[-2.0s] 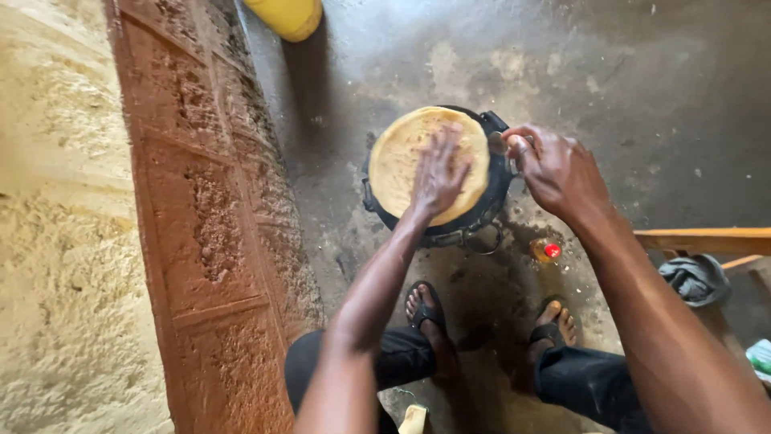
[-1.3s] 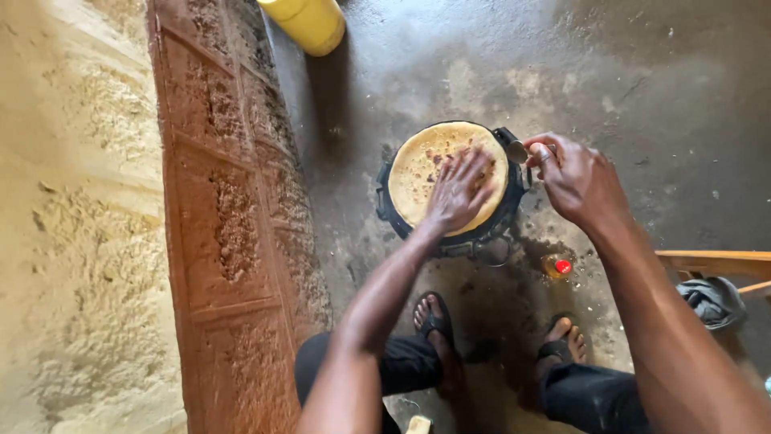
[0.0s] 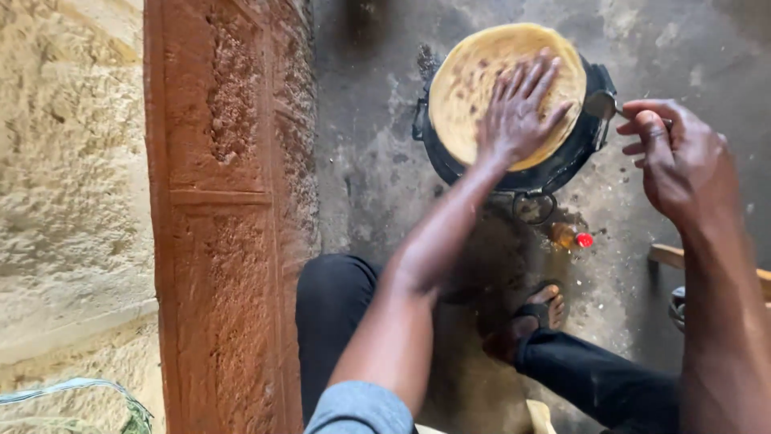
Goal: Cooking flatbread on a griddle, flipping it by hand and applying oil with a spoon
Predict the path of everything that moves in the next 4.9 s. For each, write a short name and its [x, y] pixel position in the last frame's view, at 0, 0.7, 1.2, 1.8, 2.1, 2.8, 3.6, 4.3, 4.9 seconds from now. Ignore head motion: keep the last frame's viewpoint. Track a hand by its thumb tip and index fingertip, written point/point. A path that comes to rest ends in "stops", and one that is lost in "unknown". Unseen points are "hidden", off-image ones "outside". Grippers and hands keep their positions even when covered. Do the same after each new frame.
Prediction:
stack of round flatbreads: [506, 99] [503, 103] [517, 110] [513, 118] [496, 112] [512, 112] [515, 117] [516, 111] [501, 107]
metal spoon: [619, 111] [631, 119] [644, 125] [624, 139] [553, 105] [733, 51] [705, 73] [693, 76] [650, 103]
left hand: [571, 106]/[557, 58] [555, 123]/[553, 75] [557, 143]/[571, 95] [536, 80]/[512, 72] [461, 52]/[487, 74] [544, 144]/[571, 122] [572, 134]/[581, 85] [569, 150]/[586, 100] [564, 107]/[554, 66]
right hand: [645, 112]/[622, 115] [664, 110]/[639, 119] [672, 114]/[643, 125] [690, 119]/[653, 132] [593, 114]/[564, 110] outside/[766, 49] outside/[731, 70] outside/[714, 73] [710, 89]/[664, 98]

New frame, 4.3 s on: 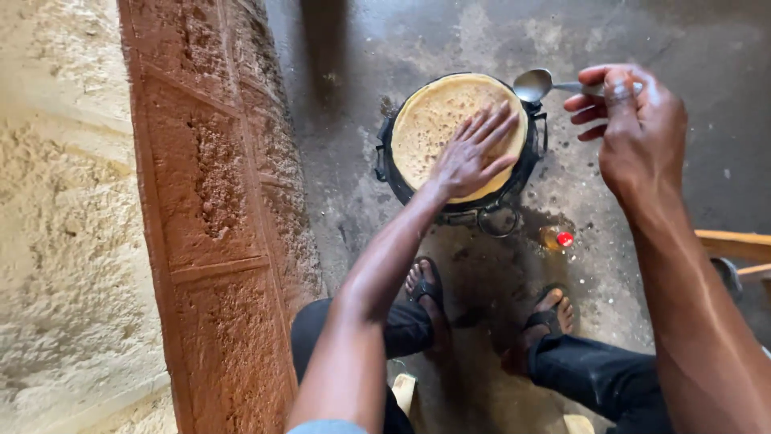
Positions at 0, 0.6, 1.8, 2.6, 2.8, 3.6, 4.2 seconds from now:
stack of round flatbreads: [459, 137] [446, 136] [451, 138] [450, 132] [453, 137] [424, 137] [453, 140]
metal spoon: [564, 87] [547, 113] [549, 120] [542, 138] [541, 137] [467, 124] [505, 141]
left hand: [515, 160]/[516, 115] [500, 125]/[482, 92] [505, 159]/[506, 113] [497, 138]/[488, 97] [500, 150]/[503, 109] [397, 104]/[421, 105] [480, 115]/[475, 112]
right hand: [614, 66]/[582, 80] [586, 93]/[560, 105] [572, 103]/[552, 114] [560, 116]/[542, 134] [562, 113]/[545, 131] [499, 122]/[481, 126] [519, 142]/[507, 139]

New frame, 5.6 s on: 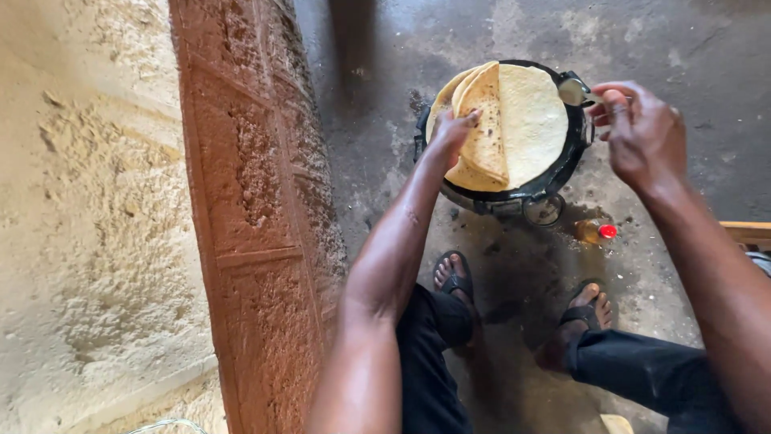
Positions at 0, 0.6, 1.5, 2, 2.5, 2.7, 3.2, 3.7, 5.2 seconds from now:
stack of round flatbreads: [477, 125] [476, 126] [383, 135] [491, 126] [493, 123] [493, 124] [493, 127] [499, 137] [474, 132]
metal spoon: [590, 98] [560, 124] [525, 156] [573, 148] [572, 144] [572, 141] [593, 120] [614, 109] [547, 106]
left hand: [482, 112]/[481, 109] [482, 107]/[483, 104] [370, 111]/[382, 110] [489, 176]/[509, 155] [472, 180]/[500, 156] [472, 179]/[500, 160] [503, 166]/[500, 153] [537, 134]/[519, 102] [485, 112]/[484, 110]
right hand: [611, 87]/[595, 92] [563, 146]/[560, 146] [567, 167]/[547, 154] [594, 145]/[581, 144] [592, 143]/[582, 139] [593, 140]/[584, 139] [616, 117]/[614, 124] [645, 77]/[648, 86] [590, 81]/[560, 97]

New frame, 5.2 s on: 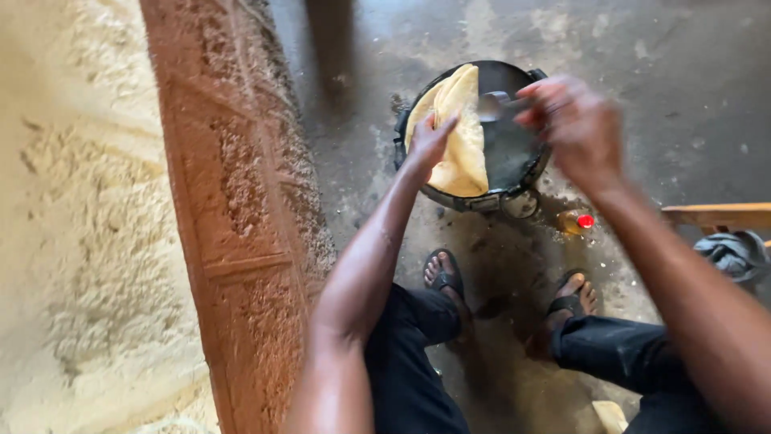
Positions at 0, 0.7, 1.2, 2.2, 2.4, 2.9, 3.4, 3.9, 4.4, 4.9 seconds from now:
stack of round flatbreads: [451, 133] [454, 141] [455, 140] [468, 130] [465, 130] [470, 126] [467, 138] [470, 128] stops
metal spoon: [511, 105] hidden hidden [703, 106] [695, 136] hidden hidden hidden hidden hidden
oil bottle with red cap: [575, 222] [581, 229] [588, 169] [553, 147] [548, 123] [574, 103] [581, 81] [582, 82] [579, 90] [559, 96]
left hand: [459, 113]/[459, 110] [467, 123]/[465, 124] [471, 124]/[470, 117] [483, 119]/[485, 109] [485, 117]/[484, 107] [512, 127]/[512, 103] [520, 128]/[510, 90] [522, 133]/[518, 90] [507, 109]/[486, 78] [529, 116]/[517, 84]
right hand: [546, 80]/[522, 96] [572, 251]/[600, 220] [576, 180]/[593, 165] [576, 167]/[617, 125] [555, 148]/[604, 118] [545, 139]/[584, 101] [546, 124]/[582, 84] [543, 125]/[578, 88] [546, 131]/[585, 90] [535, 133]/[565, 98]

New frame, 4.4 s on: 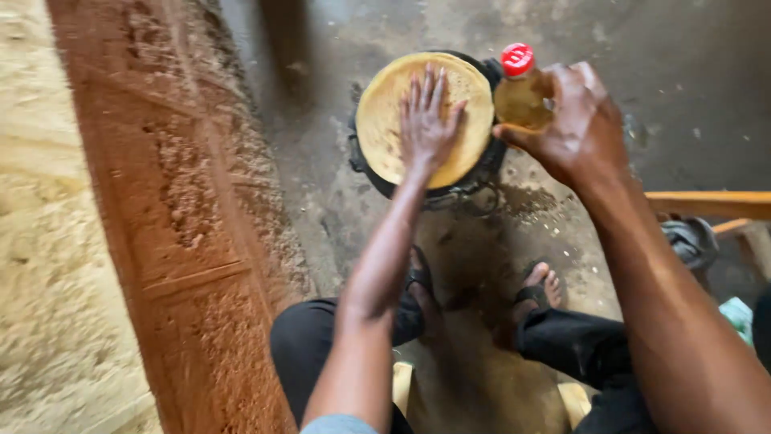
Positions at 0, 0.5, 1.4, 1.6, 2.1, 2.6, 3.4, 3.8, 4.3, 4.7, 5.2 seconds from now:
stack of round flatbreads: [424, 119] [422, 122] [421, 125] [428, 122] [421, 121] [434, 132] [432, 124] [429, 119] [421, 122] [423, 124] [425, 115]
metal spoon: hidden hidden hidden hidden hidden [505, 95] [527, 76] [528, 83] [526, 94] [525, 102] [523, 111]
oil bottle with red cap: [523, 96] [505, 101] [572, 159] [561, 194] [553, 196] stops
left hand: [465, 104]/[442, 71] [486, 112]/[472, 78] [477, 118]/[458, 80] [479, 131]/[477, 85] [463, 109]/[446, 72] [478, 127]/[455, 91] [484, 141]/[479, 96] [479, 131]/[471, 90] [469, 113]/[453, 84] [470, 124]/[463, 87] [479, 121]/[473, 76]
right hand: [497, 135]/[535, 91] [487, 135]/[517, 97] [542, 180]/[573, 143] [540, 204]/[559, 183] [583, 183]/[599, 173] [507, 49]/[501, 69] [538, 79]/[524, 78] [546, 88]/[529, 89] [522, 102]/[507, 106] [518, 113]/[514, 100] [538, 105]/[521, 108]

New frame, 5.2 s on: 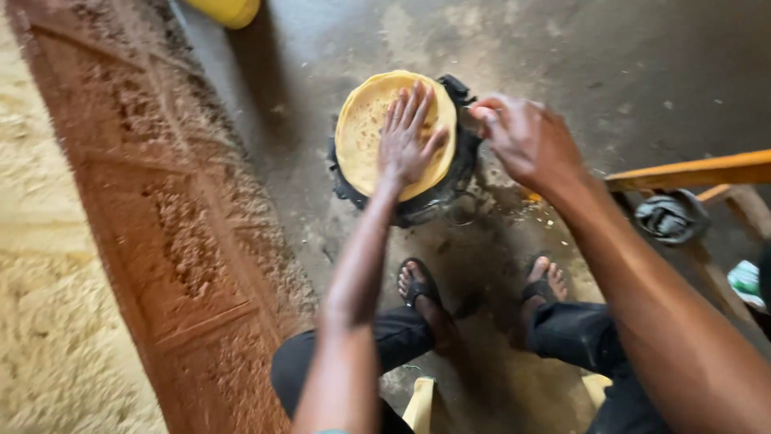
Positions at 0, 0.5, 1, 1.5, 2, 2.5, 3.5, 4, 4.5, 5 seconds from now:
metal spoon: [475, 119] [473, 124] [474, 120] [470, 116] [483, 126] [484, 119] [430, 123] [450, 95] [463, 95] [461, 103]
left hand: [447, 131]/[433, 91] [440, 124]/[417, 94] [447, 142]/[434, 104] [432, 121]/[402, 92] [443, 123]/[414, 94] [423, 115]/[403, 98] [352, 117]/[380, 120] [379, 133]/[383, 125] [388, 132]/[392, 127] [398, 128]/[402, 124]
right hand: [486, 111]/[474, 116] [480, 112]/[473, 121] [481, 105]/[474, 115] [480, 100]/[472, 111] [502, 105]/[486, 118] [501, 101]/[490, 112] [441, 135]/[427, 131] [484, 78]/[462, 89] [491, 75]/[470, 88] [484, 80]/[468, 94]

